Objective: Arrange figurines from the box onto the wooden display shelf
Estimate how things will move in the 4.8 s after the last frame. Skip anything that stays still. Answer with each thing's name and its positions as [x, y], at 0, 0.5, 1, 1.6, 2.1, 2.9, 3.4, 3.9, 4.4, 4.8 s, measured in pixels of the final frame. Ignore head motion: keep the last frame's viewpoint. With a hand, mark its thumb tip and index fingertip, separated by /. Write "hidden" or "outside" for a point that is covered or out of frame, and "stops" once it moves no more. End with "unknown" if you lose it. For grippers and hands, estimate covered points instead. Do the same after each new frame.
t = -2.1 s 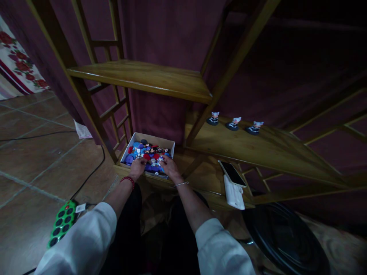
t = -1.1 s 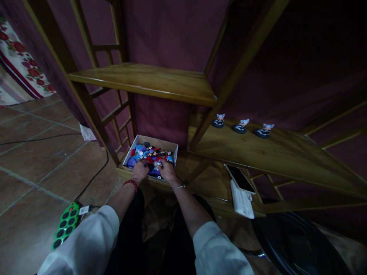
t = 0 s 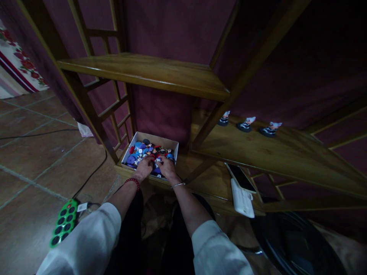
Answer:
left hand: [151, 164]/[156, 160] [155, 162]/[156, 157] [156, 162]/[157, 160] [155, 162]/[155, 160] [156, 162]/[155, 160] [157, 164]/[157, 162] [159, 167]/[160, 165] [159, 168]/[160, 165] [159, 164]/[161, 162] [158, 163]/[159, 164]
right hand: [157, 163]/[158, 157] [156, 163]/[156, 158] [159, 165]/[157, 159] [164, 170]/[162, 165] [162, 172]/[161, 165] [164, 166]/[161, 159] [168, 163]/[162, 161] [168, 162]/[161, 160] [162, 160]/[158, 157] [163, 160]/[159, 155]

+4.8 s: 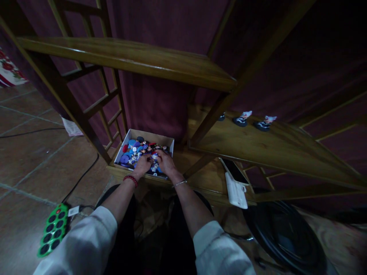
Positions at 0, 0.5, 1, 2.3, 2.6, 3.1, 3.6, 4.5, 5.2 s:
blue and white figurine: [155, 157] [157, 157] [160, 156] [165, 153] stops
left hand: [154, 160]/[155, 161] [155, 160]/[159, 159] [155, 159]/[157, 157] [162, 166]/[164, 163] [165, 170]/[163, 161] [159, 160]/[161, 155] [156, 160]/[158, 155] stops
right hand: [158, 157]/[154, 152] [158, 158]/[156, 153] [161, 157]/[159, 151] [164, 154]/[164, 149] stops

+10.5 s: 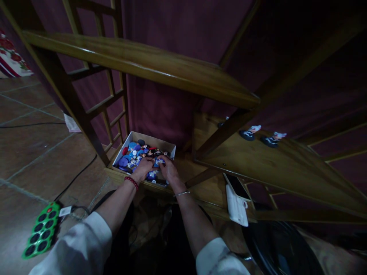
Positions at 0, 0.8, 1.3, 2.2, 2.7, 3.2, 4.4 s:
right hand: [160, 164]/[155, 160] [161, 160]/[160, 156] [161, 162]/[161, 156] [162, 160]/[162, 154] [163, 160]/[163, 154] [161, 161]/[161, 156] [158, 164]/[155, 160]

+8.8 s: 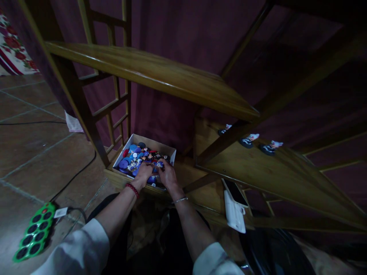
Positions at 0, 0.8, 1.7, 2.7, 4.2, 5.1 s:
blue and white figurine: [160, 164] [160, 164] [161, 164] [162, 167] [232, 223] [287, 192]
round blue figurine base: hidden hidden hidden hidden [215, 230] [293, 213]
right hand: [157, 167]/[156, 162] [157, 165]/[158, 162] [158, 164]/[158, 162] [160, 169]/[157, 164] [226, 237]/[223, 219] [290, 215]/[286, 189]

